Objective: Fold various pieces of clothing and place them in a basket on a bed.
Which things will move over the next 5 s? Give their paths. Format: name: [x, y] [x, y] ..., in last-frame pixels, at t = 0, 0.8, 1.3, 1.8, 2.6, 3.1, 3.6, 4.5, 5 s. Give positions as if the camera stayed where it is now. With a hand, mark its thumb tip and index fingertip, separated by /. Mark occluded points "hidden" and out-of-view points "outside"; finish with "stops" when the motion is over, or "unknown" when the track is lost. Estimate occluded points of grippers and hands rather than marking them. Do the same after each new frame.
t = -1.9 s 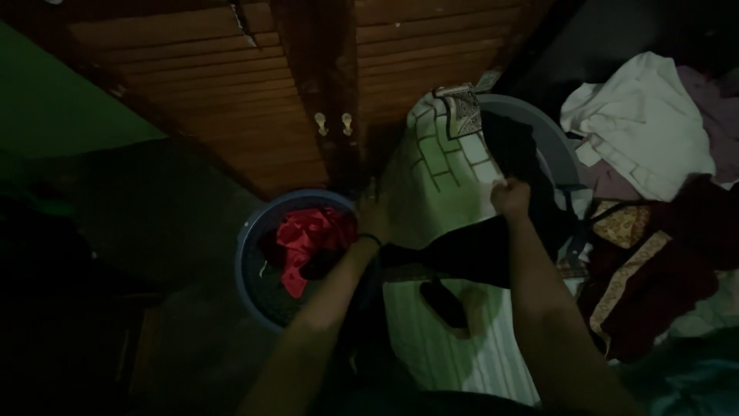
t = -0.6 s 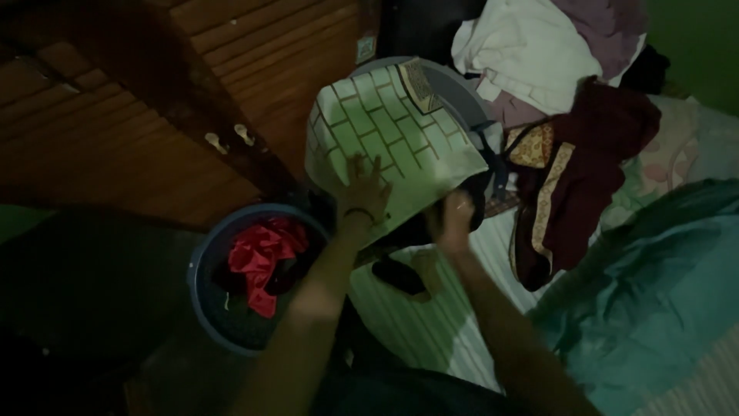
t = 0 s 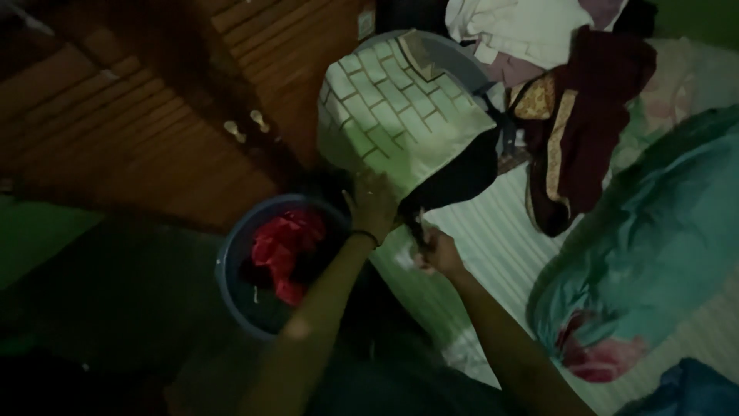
shiny blue satin garment: [687, 391] [687, 391] [687, 391] outside outside [584, 343] [380, 168] [407, 120] [399, 132]
left hand: [397, 202]/[383, 173] [397, 204]/[384, 172] [671, 386]/[707, 359] outside outside [615, 376]/[599, 337] [443, 203]/[419, 175] [456, 159]/[442, 125] [514, 150]/[511, 107]
right hand: [419, 250]/[424, 242] [415, 216]/[424, 176] [670, 403]/outside outside outside [567, 368]/[613, 347] [413, 213]/[437, 173] [475, 121]/[491, 117] [589, 163]/[645, 154]

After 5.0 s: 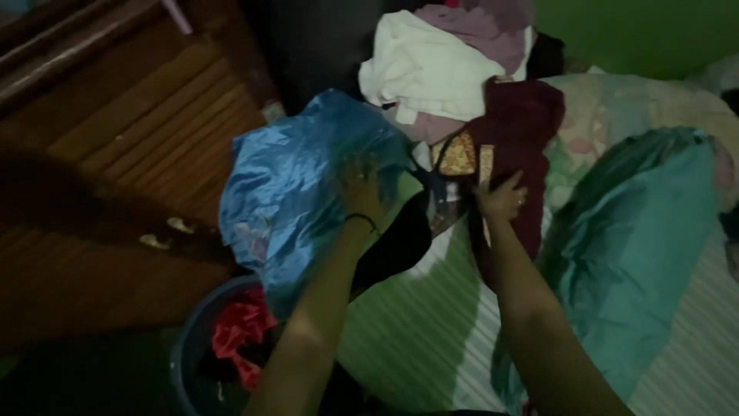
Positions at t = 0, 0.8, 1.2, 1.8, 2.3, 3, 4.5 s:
shiny blue satin garment: [306, 191] [289, 195] stops
maroon garment with gold trim: [508, 168] [508, 160] [535, 189] [520, 188] stops
white garment: [425, 67] [425, 67] [425, 67] [425, 67] [446, 59] [498, 118] [232, 242]
mauve garment: [483, 29] [483, 29] [483, 29] [483, 29] [483, 29] [461, 37] [394, 161]
left hand: [389, 195]/[372, 157] [421, 193]/[418, 156] [424, 189]/[424, 157] [432, 115]/[428, 82] [426, 121]/[415, 82] [482, 163]/[485, 109] [162, 250]/[167, 234]
right hand: [474, 187]/[520, 169] [468, 165]/[459, 143] [526, 204]/[553, 192] [467, 118]/[486, 74] [475, 95]/[480, 72] [506, 158]/[508, 146] [229, 288]/[199, 238]

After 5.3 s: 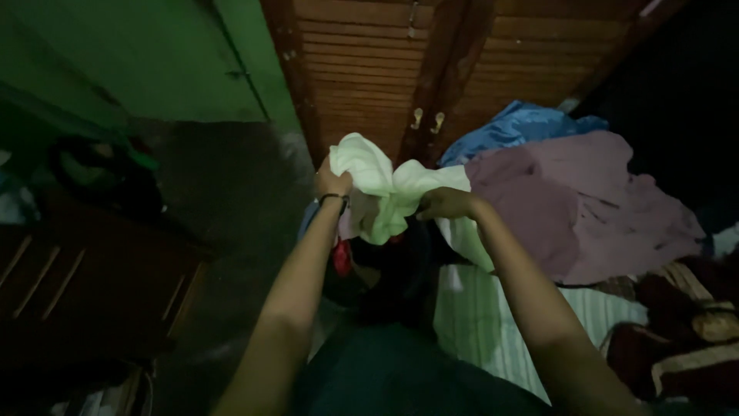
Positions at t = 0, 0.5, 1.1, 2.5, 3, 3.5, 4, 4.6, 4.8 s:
white garment: [393, 191] [385, 196] [378, 196] [324, 223] stops
mauve garment: [577, 208] [566, 191] [545, 192] [368, 199] [370, 236] [373, 214] stops
small dark red cloth: hidden hidden hidden hidden hidden hidden [393, 272] [380, 274] [381, 231]
left hand: [346, 168]/[338, 149] [348, 183]/[338, 163] [342, 186]/[329, 163] [337, 171]/[322, 151] [362, 221]/[357, 201] [369, 229]/[368, 209] [371, 275]/[373, 266] [361, 263]/[360, 266] [357, 233]/[350, 226]
right hand: [419, 220]/[417, 202] [495, 204]/[527, 163] [518, 172]/[536, 163] [397, 192]/[396, 173] [406, 213]/[411, 194] [413, 232]/[417, 222] [404, 265]/[409, 259] [397, 263]/[397, 260] [392, 229]/[401, 218]

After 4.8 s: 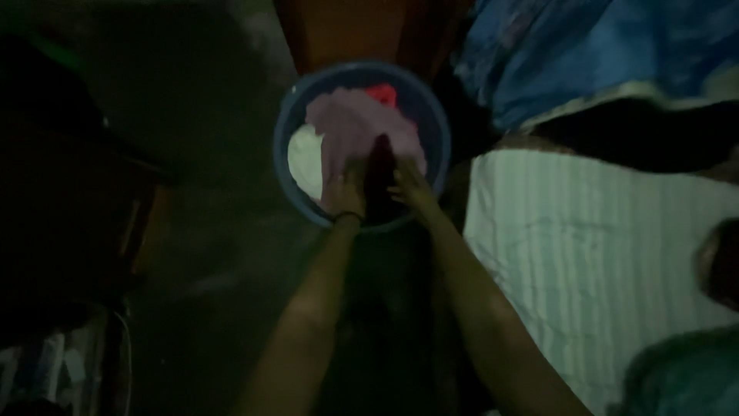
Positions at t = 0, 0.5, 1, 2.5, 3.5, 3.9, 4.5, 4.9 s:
small dark red cloth: [380, 176] [391, 189] [391, 189] [391, 189] [391, 189] [391, 189] hidden hidden
bundle of dark and pink clothes: outside outside outside outside outside outside [599, 122] [379, 120]
left hand: [351, 180]/[341, 172] [465, 193]/[458, 156] [654, 192]/[683, 152] outside outside outside [727, 279]/outside [378, 209]/[322, 136]
right hand: [394, 174]/[404, 156] [494, 189]/[516, 157] [690, 223]/outside outside outside outside outside [408, 162]/[448, 108]

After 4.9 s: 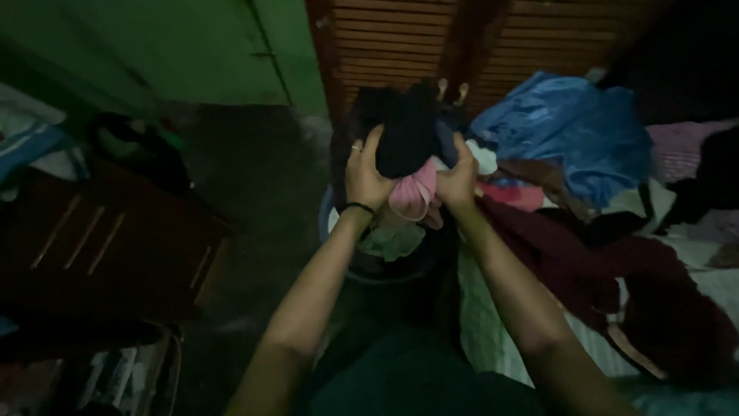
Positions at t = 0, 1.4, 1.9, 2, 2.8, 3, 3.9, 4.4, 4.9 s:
maroon garment with gold trim: [618, 289] [575, 264] [543, 269] [539, 266] [493, 235] [452, 205] [393, 206] stops
bundle of dark and pink clothes: [406, 156] [360, 209] stops
left hand: [404, 168]/[381, 121] [489, 229]/[498, 193] [507, 272]/[528, 235] [513, 268]/[526, 228] [432, 179]/[428, 159] [399, 168]/[396, 144] [386, 169]/[374, 138] [450, 195]/[443, 165] [565, 278]/[582, 248]
right hand: [423, 159]/[450, 132] [531, 240]/[546, 206] [544, 251]/[547, 247] [537, 238]/[540, 234] [483, 226]/[482, 212] [453, 194]/[458, 183] [416, 178]/[435, 152] [455, 190]/[468, 162] [637, 324]/[691, 312]

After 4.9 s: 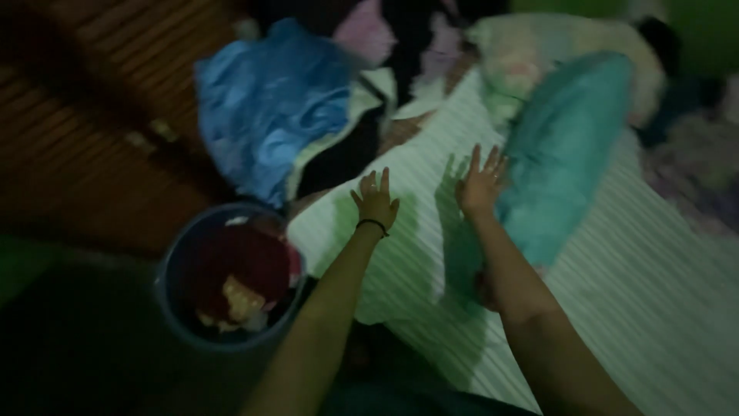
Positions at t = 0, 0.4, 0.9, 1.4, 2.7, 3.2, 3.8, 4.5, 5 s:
teal bolster with rose print: [557, 168] [558, 203] [630, 263] [705, 345] hidden outside stops
dark blue garment: [676, 104] [676, 104] [676, 104] [676, 104] [676, 104] [676, 104] [676, 104] [737, 89] outside
left hand: [397, 200]/[385, 168] [512, 235]/[500, 203] [613, 274]/[603, 232] [595, 270]/[595, 233] [203, 205]/[155, 187] [429, 85]/[414, 48] [601, 93]/[611, 57] [677, 116]/[695, 85] [682, 84]/[676, 65]
right hand: [461, 184]/[477, 147] [536, 215]/[603, 215] [692, 297]/[702, 300] [681, 303]/[713, 292] [229, 181]/[199, 148] [465, 86]/[475, 41] [662, 107]/[707, 77] [702, 118]/[730, 96] [682, 91]/[670, 82]

